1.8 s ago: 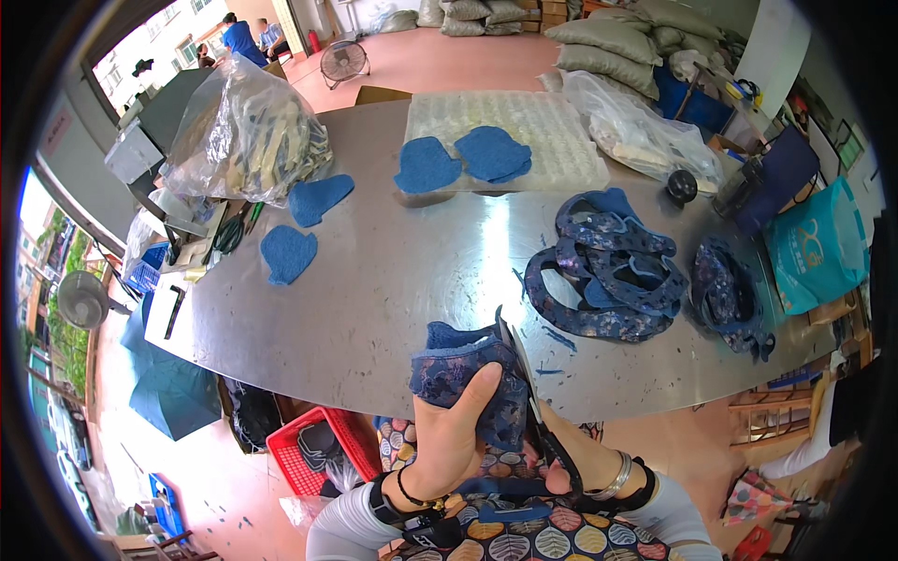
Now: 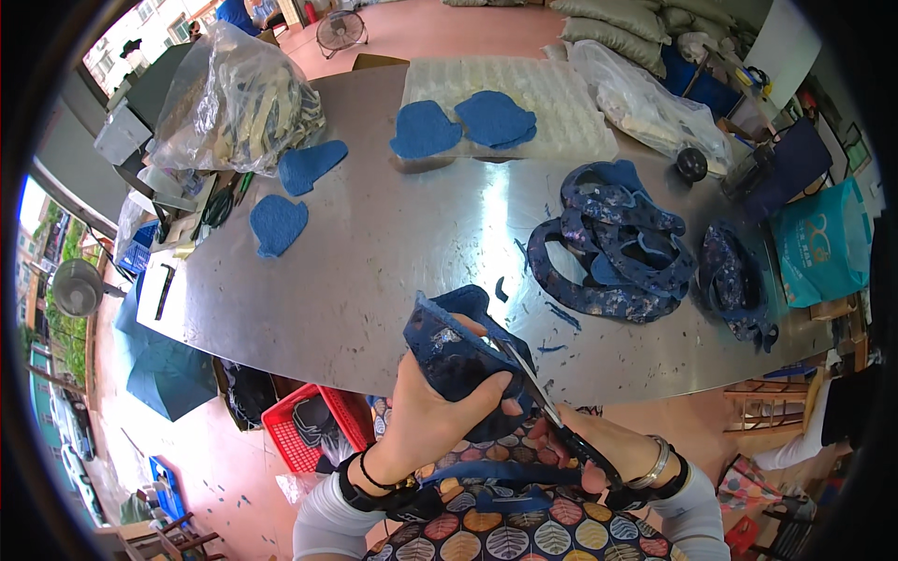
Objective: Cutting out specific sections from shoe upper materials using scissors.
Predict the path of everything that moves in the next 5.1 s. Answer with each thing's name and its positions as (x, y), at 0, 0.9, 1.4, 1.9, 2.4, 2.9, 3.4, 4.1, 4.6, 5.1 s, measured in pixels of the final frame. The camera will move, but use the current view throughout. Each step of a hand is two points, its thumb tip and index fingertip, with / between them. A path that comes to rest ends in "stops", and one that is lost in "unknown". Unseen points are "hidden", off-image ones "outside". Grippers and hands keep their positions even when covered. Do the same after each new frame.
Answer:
navy floral shoe upper: (466, 356) (470, 355) (474, 345) (478, 344) (485, 349) (495, 351) (500, 351) (507, 354) stops
left hand: (505, 381)/(482, 335) (507, 380)/(491, 323) (490, 357)/(477, 304) (494, 358)/(477, 301) (506, 365)/(487, 307) (500, 352)/(489, 306) (510, 359)/(496, 312) (513, 352)/(505, 302) (511, 352)/(499, 303) (499, 347)/(492, 307)
right hand: (565, 490)/(540, 437) (584, 484)/(563, 439) (586, 477)/(565, 436) (584, 470)/(559, 435) (581, 469)/(560, 439) (577, 465)/(557, 436) (576, 468)/(557, 437) (576, 470)/(557, 442) (573, 471)/(563, 445) (571, 449)/(555, 438)

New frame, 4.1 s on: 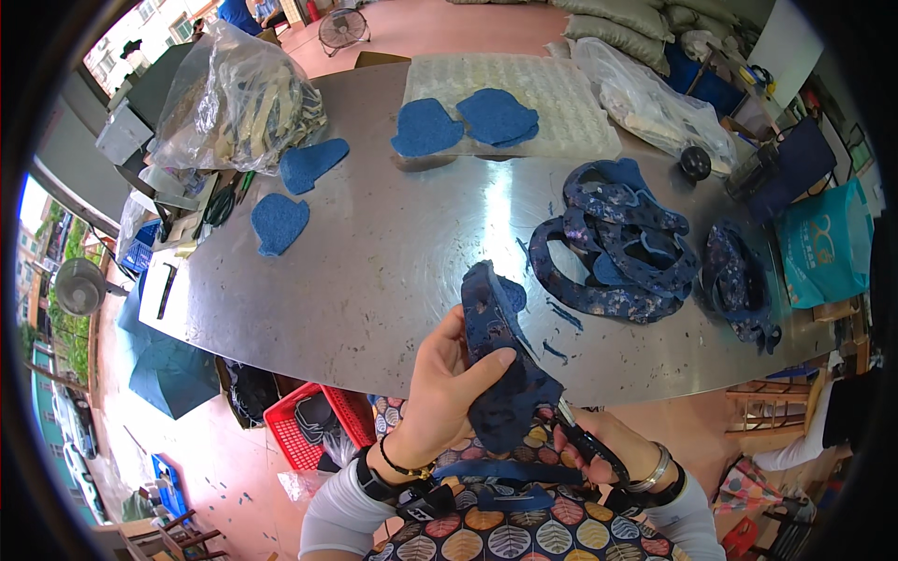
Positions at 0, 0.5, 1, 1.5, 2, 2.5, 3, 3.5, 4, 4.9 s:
navy floral shoe upper: (507, 356) (505, 357) (506, 360) (503, 357) (500, 359) (503, 362) (506, 367) (513, 373) stops
left hand: (513, 354)/(505, 304) (511, 354)/(499, 304) (499, 349)/(492, 308) (495, 351)/(464, 291) (493, 355)/(458, 293) (494, 356)/(469, 300) (501, 360)/(483, 303) (511, 365)/(494, 301) (498, 351)/(498, 297) (514, 361)/(501, 292)
right hand: (576, 473)/(557, 444) (572, 474)/(563, 446) (571, 452)/(556, 439) (581, 443)/(555, 445) (576, 473)/(555, 450) (573, 485)/(556, 448) (561, 449)/(560, 449) (572, 463)/(554, 436) (580, 458)/(550, 433) (564, 478)/(556, 442)

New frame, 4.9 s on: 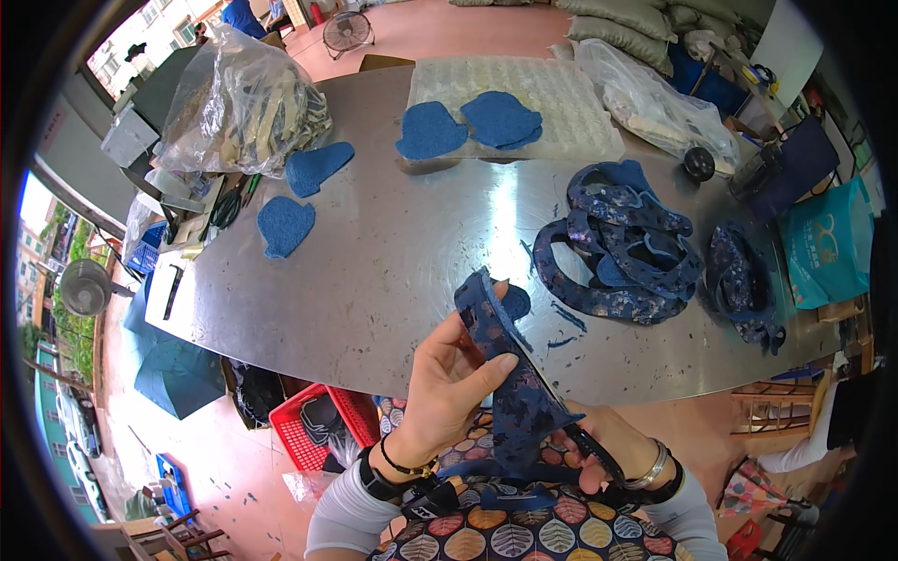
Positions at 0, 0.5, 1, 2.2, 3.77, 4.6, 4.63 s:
navy floral shoe upper: (514, 374) (508, 367) (508, 372) (497, 361) (506, 361) (514, 366) (513, 366)
black-handled scissors: (564, 419) (559, 409) (555, 410) (549, 414) (551, 407) stops
left hand: (516, 361)/(503, 293) (496, 342)/(498, 297) (505, 355)/(500, 299) (485, 344)/(454, 278) (500, 352)/(477, 280) (502, 354)/(489, 294) (501, 353)/(488, 293)
right hand: (565, 478)/(558, 442) (579, 475)/(559, 438) (569, 482)/(547, 427) (571, 497)/(534, 431) (562, 485)/(540, 426) (547, 477)/(531, 419) (547, 480)/(531, 419)

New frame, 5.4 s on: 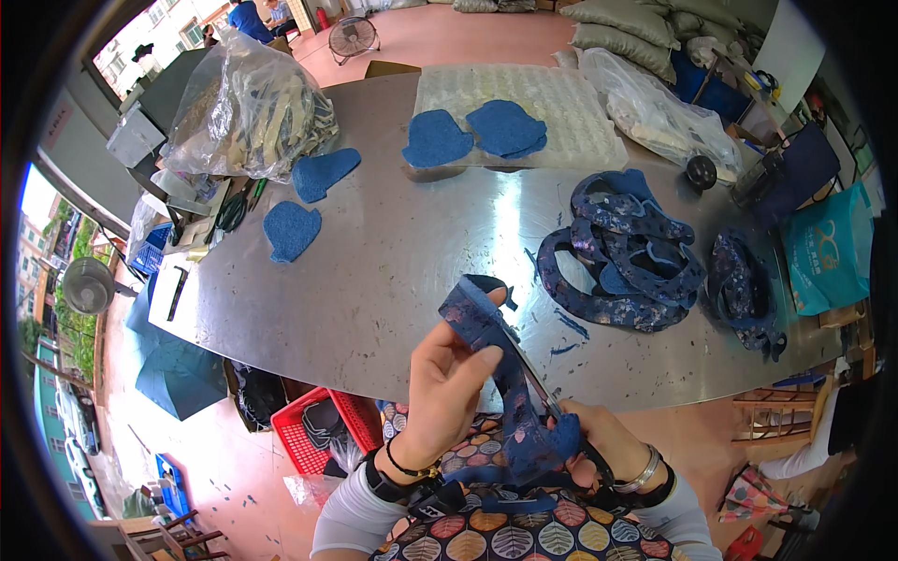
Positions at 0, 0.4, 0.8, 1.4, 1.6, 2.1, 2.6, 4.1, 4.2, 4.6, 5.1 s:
left hand: (496, 345)/(489, 294) (508, 354)/(503, 301) (519, 363)/(512, 297) (514, 362)/(516, 298) (509, 355)/(508, 295) (517, 367)/(506, 294) (522, 361)/(510, 292) (514, 349)/(509, 293) (513, 348)/(508, 292) (511, 345)/(506, 288) (493, 328)/(488, 279)
right hand: (560, 480)/(547, 430) (542, 444)/(534, 424) (548, 469)/(540, 420) (581, 465)/(549, 427) (579, 475)/(554, 429) (584, 467)/(541, 422) (583, 463)/(540, 425) (590, 431)/(541, 428) (583, 449)/(543, 425) (552, 436)/(539, 425) (564, 478)/(554, 422)

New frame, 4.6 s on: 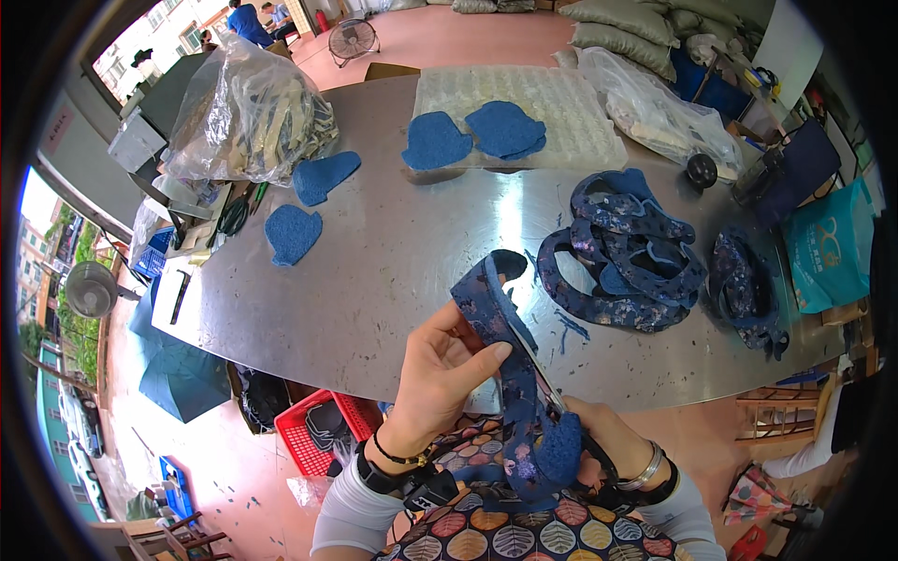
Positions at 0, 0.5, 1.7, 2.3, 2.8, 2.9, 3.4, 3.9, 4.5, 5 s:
navy floral shoe upper: (516, 367) (508, 354) (505, 348) (507, 350) (506, 342) (507, 342) (505, 339) (487, 320) (488, 327) (489, 330)
left hand: (509, 347)/(504, 290) (491, 330)/(486, 281) (516, 365)/(510, 305) (498, 343)/(498, 305) (505, 347)/(502, 306) (505, 346)/(502, 305) (513, 354)/(510, 311) (490, 333)/(487, 294) (502, 347)/(491, 305) (512, 355)/(501, 312)
right hand: (553, 438)/(539, 426) (564, 479)/(555, 423) (571, 470)/(549, 432) (576, 480)/(558, 435) (571, 478)/(553, 433) (579, 479)/(552, 431) (551, 468)/(550, 428) (564, 452)/(555, 434) (557, 474)/(548, 435) (557, 416)/(550, 437)

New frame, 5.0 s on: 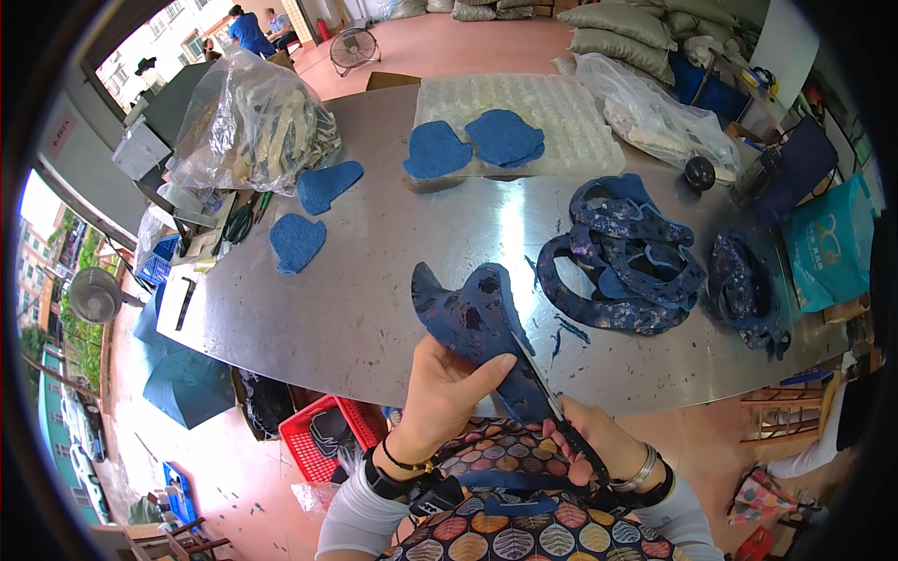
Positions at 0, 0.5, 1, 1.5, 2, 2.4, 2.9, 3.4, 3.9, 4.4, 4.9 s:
navy floral shoe upper: (485, 334) (485, 334) (474, 331) (477, 335) (475, 338) (472, 338) (467, 346) stops
left hand: (508, 358)/(497, 316) (507, 356)/(496, 314) (499, 348)/(487, 312) (505, 350)/(495, 318) (511, 355)/(499, 316) (493, 336)/(483, 312) (494, 344)/(481, 316) (504, 351)/(496, 327) (501, 347)/(492, 325) (504, 351)/(496, 322) (507, 352)/(502, 315)
right hand: (555, 418)/(549, 439) (581, 478)/(552, 435) (542, 456)/(542, 434) (574, 479)/(549, 429) (573, 471)/(545, 426) (566, 473)/(538, 427) (560, 480)/(533, 429) (539, 483)/(535, 419) (551, 475)/(531, 418) (548, 476)/(536, 419) (534, 463)/(534, 412)

